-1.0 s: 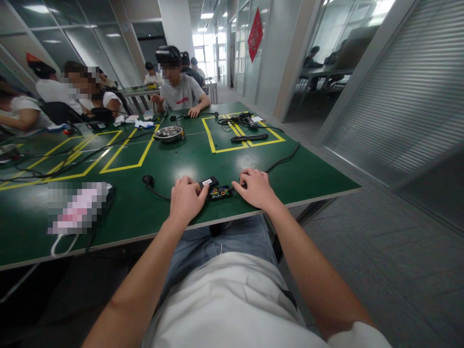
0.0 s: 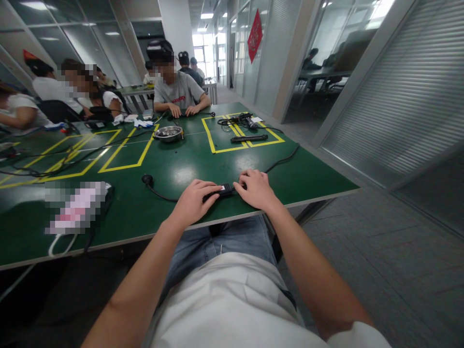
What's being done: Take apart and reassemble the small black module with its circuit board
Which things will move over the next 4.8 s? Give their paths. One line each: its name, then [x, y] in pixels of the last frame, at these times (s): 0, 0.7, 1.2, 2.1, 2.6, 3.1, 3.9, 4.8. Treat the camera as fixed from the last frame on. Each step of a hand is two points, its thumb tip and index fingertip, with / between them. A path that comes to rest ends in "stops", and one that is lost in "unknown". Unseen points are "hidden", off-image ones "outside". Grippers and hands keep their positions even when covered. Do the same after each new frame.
black module cover with white label: [220, 190] [214, 184] [205, 185] [205, 186] [201, 181] [204, 186] [221, 190] [219, 191]
left hand: [218, 195]/[224, 189] [209, 189]/[213, 185] [201, 186]/[198, 195] [199, 184]/[203, 179] [195, 181]/[198, 173] [202, 185]/[203, 179] [218, 193]/[225, 187] [215, 193]/[221, 188]

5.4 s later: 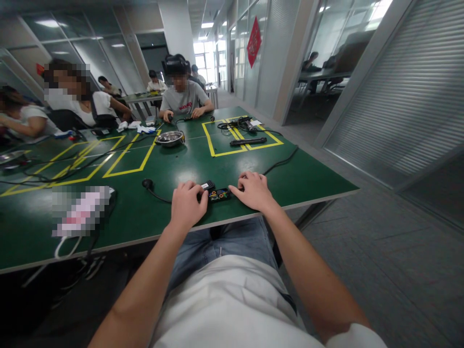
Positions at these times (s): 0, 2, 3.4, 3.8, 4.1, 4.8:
black module cover with white label: [205, 188] [220, 194] [203, 185] [204, 183] [221, 192] [209, 185]
left hand: [205, 190]/[204, 195] [219, 197]/[225, 189] [207, 187]/[202, 193] [205, 187]/[207, 181] [221, 197]/[227, 191] [205, 189]/[209, 183]

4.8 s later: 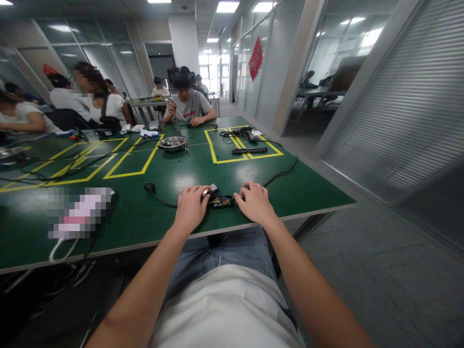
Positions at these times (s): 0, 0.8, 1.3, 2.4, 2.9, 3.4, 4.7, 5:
black module cover with white label: [210, 191] [207, 190] [207, 190] [223, 200] [222, 199] [208, 192] [209, 192] [203, 191]
left hand: [206, 195]/[210, 189] [205, 194]/[201, 203] [205, 195]/[202, 197] [216, 204]/[224, 198] [215, 204]/[224, 199] [201, 195]/[206, 190] [204, 193]/[208, 188] [204, 194]/[203, 191]

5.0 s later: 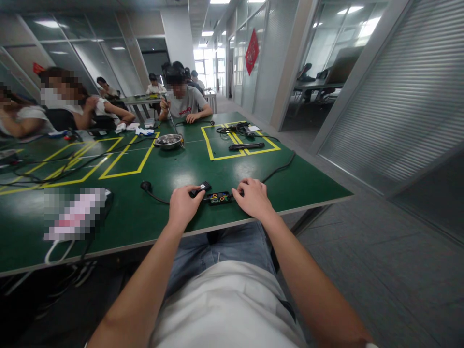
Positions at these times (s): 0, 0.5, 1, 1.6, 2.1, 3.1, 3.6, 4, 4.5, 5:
black module cover with white label: [202, 189] [221, 196] [216, 189] [206, 188] [207, 188] [222, 197] [208, 185] [208, 191] [208, 190] [220, 193]
left hand: [202, 192]/[202, 189] [214, 200]/[223, 195] [208, 194]/[215, 189] [199, 191]/[198, 200] [201, 191]/[202, 184] [218, 202]/[225, 194] [204, 191]/[209, 185] [199, 192]/[198, 199] [201, 191]/[201, 188] [212, 196]/[218, 187]

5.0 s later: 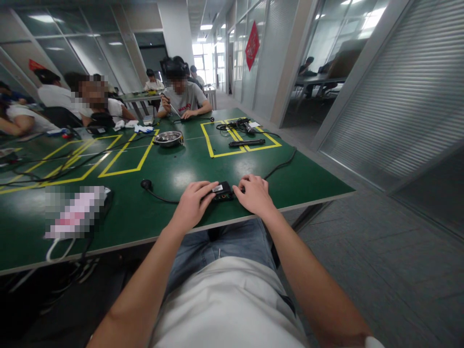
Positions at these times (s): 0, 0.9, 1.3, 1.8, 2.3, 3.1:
black module cover with white label: [220, 189] [221, 194] [206, 187] [207, 187] [209, 190] [223, 195]
left hand: [212, 193]/[217, 184] [214, 195]/[220, 190] [200, 188]/[200, 189] [203, 188]/[199, 191] [205, 188]/[208, 186] [220, 200]/[228, 191]

